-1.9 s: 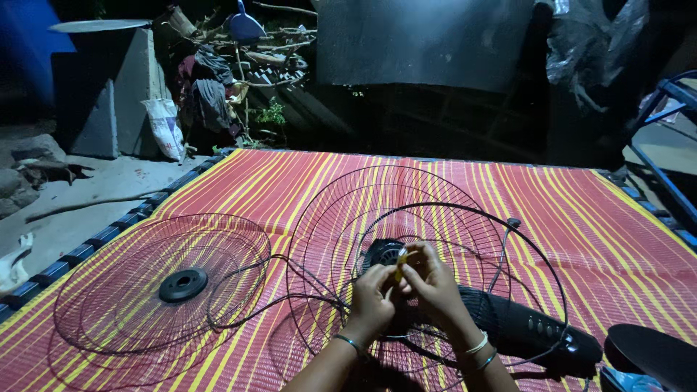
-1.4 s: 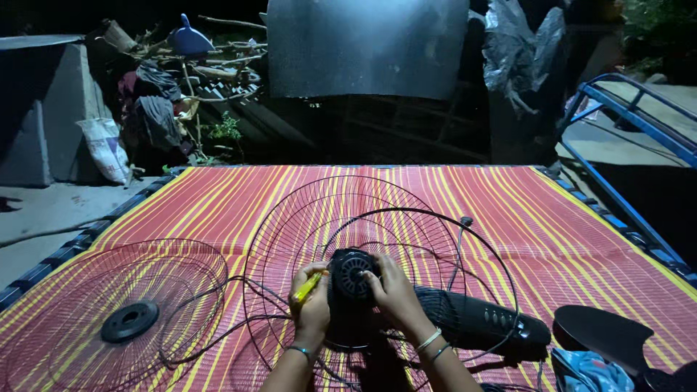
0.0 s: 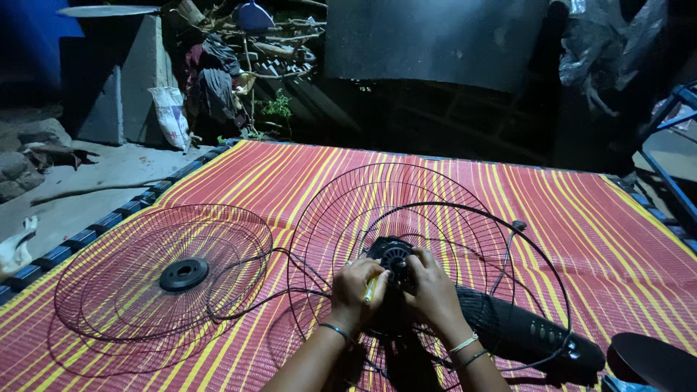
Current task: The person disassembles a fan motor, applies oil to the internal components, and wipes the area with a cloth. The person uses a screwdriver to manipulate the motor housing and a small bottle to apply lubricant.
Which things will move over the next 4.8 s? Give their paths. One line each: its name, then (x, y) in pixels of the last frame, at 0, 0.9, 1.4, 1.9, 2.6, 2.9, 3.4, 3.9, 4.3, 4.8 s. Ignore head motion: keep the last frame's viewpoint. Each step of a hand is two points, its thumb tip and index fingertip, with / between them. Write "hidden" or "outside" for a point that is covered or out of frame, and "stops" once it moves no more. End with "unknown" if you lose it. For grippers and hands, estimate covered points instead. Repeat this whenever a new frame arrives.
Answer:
yellow-handled screwdriver: (371, 287) (372, 270) (443, 256) (419, 259) (457, 260) (457, 258) (428, 265) (432, 259) stops
left hand: (385, 275)/(381, 272) (383, 274)/(384, 291) (403, 290)/(376, 252) (401, 299)/(369, 248) (400, 289)/(371, 249) stops
right hand: (403, 291)/(409, 254) (395, 276)/(396, 263) (469, 239)/(461, 241) (412, 260)/(423, 245) (445, 254)/(472, 242) (443, 251)/(475, 238) (415, 262)/(429, 254) (417, 258)/(432, 249) (421, 257)/(438, 245) (418, 258)/(436, 240)

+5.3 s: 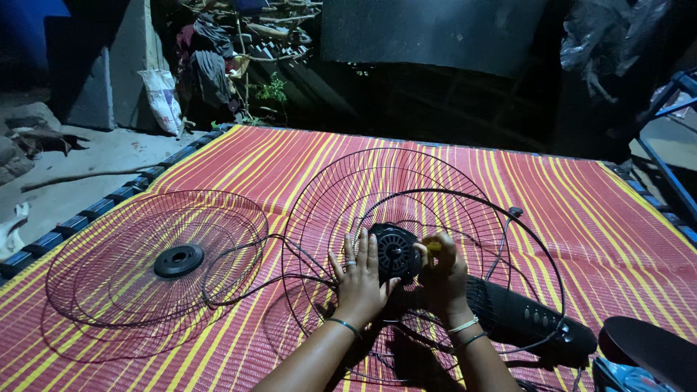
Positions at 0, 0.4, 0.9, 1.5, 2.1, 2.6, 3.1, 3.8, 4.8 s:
yellow-handled screwdriver: (431, 248) (427, 247) (417, 248) (408, 248) (419, 250) (433, 249) (442, 242) (436, 245) (421, 278)
right hand: (419, 246)/(435, 234) (416, 260)/(426, 237) (397, 274)/(411, 246) (395, 274)/(402, 246) (409, 261)/(416, 234) (430, 249)/(434, 236) (440, 242)/(447, 230) (432, 241)/(447, 229) (434, 287)/(427, 264)

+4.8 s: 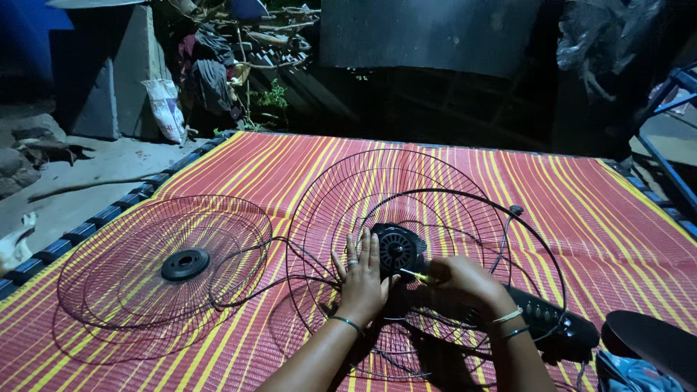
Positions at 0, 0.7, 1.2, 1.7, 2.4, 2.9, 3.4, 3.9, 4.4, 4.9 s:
yellow-handled screwdriver: (423, 278) (412, 276) (400, 276) (413, 282) (425, 254) (432, 268) (434, 263) (436, 263) (428, 255) (427, 258)
right hand: (436, 286)/(428, 264) (420, 289)/(415, 279) (407, 290)/(412, 284) (419, 295)/(426, 290) (434, 270)/(422, 243) (439, 280)/(429, 263) (435, 276)/(429, 255) (436, 278)/(429, 257) (431, 266)/(425, 247) (430, 273)/(429, 253)

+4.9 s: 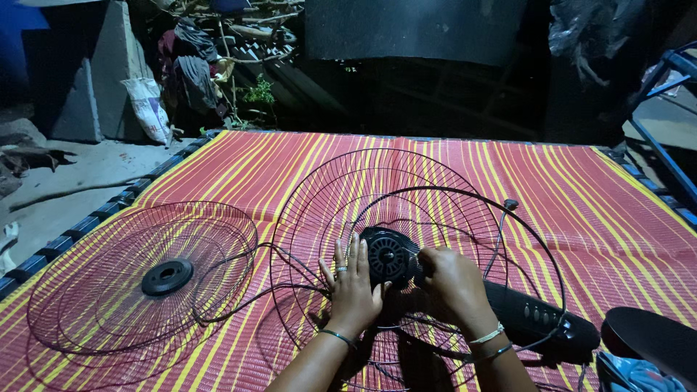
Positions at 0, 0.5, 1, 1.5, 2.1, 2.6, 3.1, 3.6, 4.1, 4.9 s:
yellow-handled screwdriver: (421, 261) (422, 260) (423, 256) (416, 256) (423, 278) (415, 262) (433, 267) (436, 251) (413, 259) (394, 249)
left hand: (385, 284)/(360, 241) (385, 283)/(360, 241) (383, 284)/(360, 241) (382, 285)/(360, 240) (382, 283)/(359, 240) (386, 283)/(359, 240) (385, 286)/(359, 243) (380, 284)/(345, 245) (380, 284)/(355, 242) (378, 289)/(355, 241)
right hand: (425, 278)/(423, 256) (425, 271)/(422, 252) (422, 267)/(421, 246) (418, 269)/(413, 247) (435, 275)/(429, 271) (418, 281)/(418, 256) (431, 280)/(433, 269) (430, 269)/(433, 241) (414, 262)/(416, 250) (402, 261)/(398, 238)

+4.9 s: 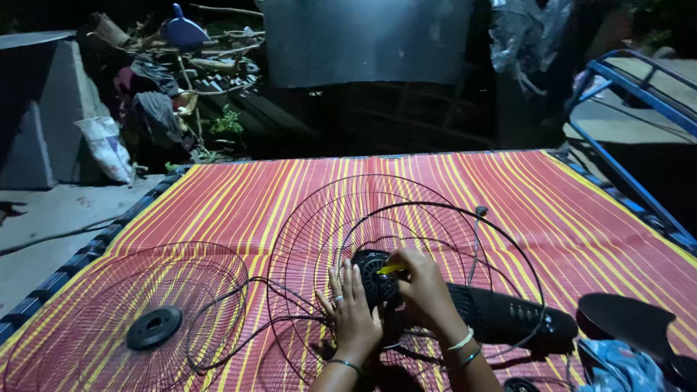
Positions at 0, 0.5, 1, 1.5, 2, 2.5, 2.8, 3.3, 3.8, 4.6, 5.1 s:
right hand: (400, 278)/(393, 257) (390, 292)/(384, 262) (399, 284)/(389, 260) (400, 289)/(394, 264) (404, 281)/(394, 261) (394, 286)/(388, 262) (401, 290)/(393, 265) (406, 286)/(393, 260) (398, 288)/(390, 257) (390, 269)/(394, 263) (397, 278)/(393, 258)

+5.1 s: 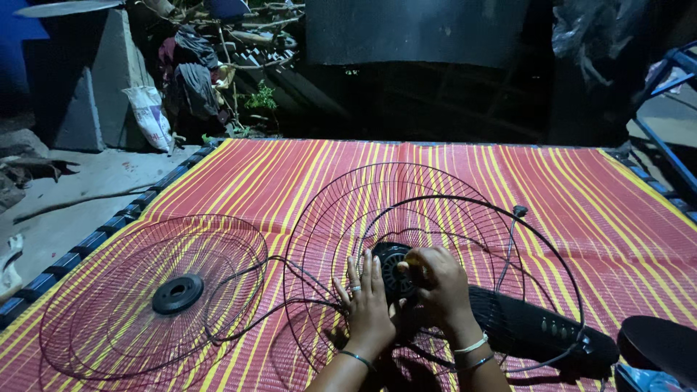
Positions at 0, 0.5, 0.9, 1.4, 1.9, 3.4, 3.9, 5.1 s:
yellow-handled screwdriver: (412, 265) (410, 263) (408, 262) (406, 261) (435, 252) (411, 265) stops
left hand: (392, 301)/(371, 258) (395, 299)/(372, 257) (395, 302)/(371, 257) (394, 299)/(370, 255) (393, 302)/(394, 263) stops
right hand: (413, 274)/(411, 252) (418, 279)/(410, 253) (415, 273)/(412, 251) (419, 278)/(411, 250) (430, 247)/(442, 234) (412, 253)/(421, 248) (416, 248)/(425, 247) (417, 249)/(425, 245)

